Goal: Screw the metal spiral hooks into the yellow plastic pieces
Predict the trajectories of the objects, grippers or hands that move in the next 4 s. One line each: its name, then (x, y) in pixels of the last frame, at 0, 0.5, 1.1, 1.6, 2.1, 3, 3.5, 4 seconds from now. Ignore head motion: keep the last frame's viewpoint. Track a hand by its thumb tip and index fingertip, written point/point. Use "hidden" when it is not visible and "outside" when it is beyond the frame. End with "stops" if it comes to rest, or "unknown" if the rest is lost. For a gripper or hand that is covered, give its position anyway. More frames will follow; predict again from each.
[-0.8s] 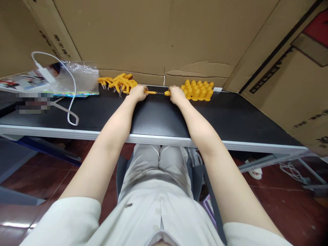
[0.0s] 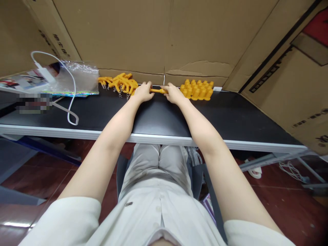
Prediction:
right hand: (166, 95)/(160, 88) (164, 90)/(166, 84) (166, 73)/(166, 90) (166, 86)/(168, 89) (164, 77)/(166, 90) (165, 73)/(166, 90) (168, 72)/(167, 90) (165, 81)/(167, 86)

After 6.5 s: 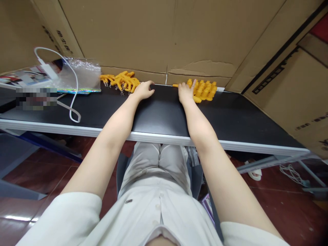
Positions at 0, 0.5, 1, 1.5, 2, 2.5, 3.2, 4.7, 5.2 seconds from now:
yellow-handled metal spiral hook: hidden hidden hidden hidden hidden (136, 83) (146, 72) (160, 85) (163, 84)
yellow plastic sleeve: (197, 100) (199, 104) (200, 109) (182, 99) (177, 97) (180, 96) (176, 94) (174, 86) (176, 86)
left hand: (152, 91)/(154, 85) (152, 91)/(154, 86) (153, 91)/(154, 88) (152, 91)/(153, 90) (140, 89)/(134, 77) (141, 88)/(136, 79) (161, 80)/(157, 64) (155, 90)/(158, 81) (158, 88)/(161, 78)
right hand: (180, 88)/(176, 88) (178, 93)/(177, 89) (187, 94)/(194, 95) (179, 102)/(181, 102) (177, 99)/(173, 96) (178, 99)/(178, 98) (176, 99)/(172, 93) (171, 93)/(173, 82) (180, 74)/(174, 89)

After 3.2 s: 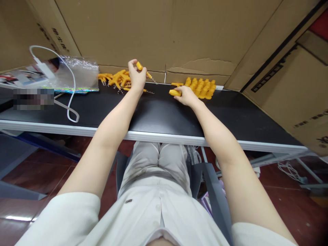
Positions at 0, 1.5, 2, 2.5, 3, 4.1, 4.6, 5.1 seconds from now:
yellow-handled metal spiral hook: (144, 71) (159, 83) (162, 82) stops
yellow plastic sleeve: (175, 93) (173, 85) (175, 85) (175, 82) stops
left hand: (160, 79)/(156, 62) (154, 89)/(157, 80) (157, 87)/(160, 77) (159, 84)/(159, 77) stops
right hand: (175, 97)/(171, 92) (170, 92)/(172, 81) (179, 72)/(173, 88) (175, 81)/(176, 76) (175, 80)/(177, 80) (175, 78)/(177, 76) (180, 70)/(179, 85) (176, 77)/(177, 76)

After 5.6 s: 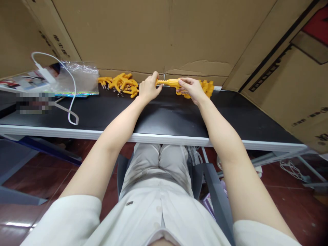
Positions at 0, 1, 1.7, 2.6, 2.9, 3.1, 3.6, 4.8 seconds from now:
yellow-handled metal spiral hook: (161, 82) (172, 74) (172, 83) stops
yellow plastic sleeve: (173, 83) (183, 79) (174, 88) (174, 91) stops
yellow-handled metal spiral hook: (135, 92) (141, 93) (142, 95) (147, 93) (153, 95) (155, 95) (156, 93) (158, 91)
yellow plastic sleeve: hidden hidden hidden (179, 97) (172, 98) (169, 98) (170, 95) (169, 92)
left hand: (160, 86)/(160, 78) (150, 94)/(148, 86) (146, 98)/(149, 94) (145, 95)/(142, 90) (149, 97)/(149, 95) (152, 97)/(152, 96) (152, 97)/(152, 95) (154, 95)/(156, 89)
right hand: (174, 78)/(176, 80) (175, 82)/(178, 74) (171, 94)/(168, 86) (178, 94)/(178, 89) (170, 95)/(172, 91) (164, 96)/(170, 93) (170, 100)/(170, 95) (166, 96)/(165, 92)

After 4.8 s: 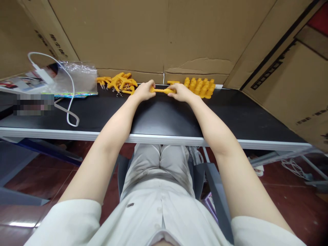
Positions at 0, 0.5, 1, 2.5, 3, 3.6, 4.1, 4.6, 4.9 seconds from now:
yellow-handled metal spiral hook: (158, 90) (158, 88) (159, 85) stops
yellow plastic sleeve: (170, 91) (170, 88) (172, 85) stops
left hand: (154, 94)/(155, 88) (153, 91)/(155, 86) (155, 89)/(157, 83) (156, 86)/(157, 81) (158, 87)/(157, 81) stops
right hand: (166, 96)/(165, 91) (168, 87)/(175, 87) (170, 81)/(176, 85) (171, 74)/(176, 83) (173, 69)/(175, 84) (173, 83)/(173, 82) (172, 81)/(174, 83) (173, 71)/(174, 84) (174, 69)/(174, 83)

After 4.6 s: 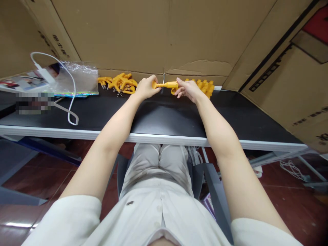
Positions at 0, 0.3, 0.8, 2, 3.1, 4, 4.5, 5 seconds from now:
yellow-handled metal spiral hook: (159, 85) (159, 85) (159, 85) (167, 74) (167, 82) (165, 83) stops
yellow plastic sleeve: (172, 85) (172, 85) (172, 85) (179, 75) (168, 89) stops
left hand: (158, 89)/(157, 84) (158, 90)/(158, 84) (159, 90)/(158, 83) (154, 95)/(155, 83) (155, 97)/(156, 89) (156, 98)/(156, 91) (156, 98)/(156, 91) (152, 95)/(153, 90)
right hand: (173, 72)/(173, 85) (174, 70)/(174, 84) (174, 70)/(174, 84) (168, 73)/(175, 70) (167, 93)/(167, 86) (164, 90)/(162, 83) (172, 84)/(175, 83) (179, 85)/(186, 85)

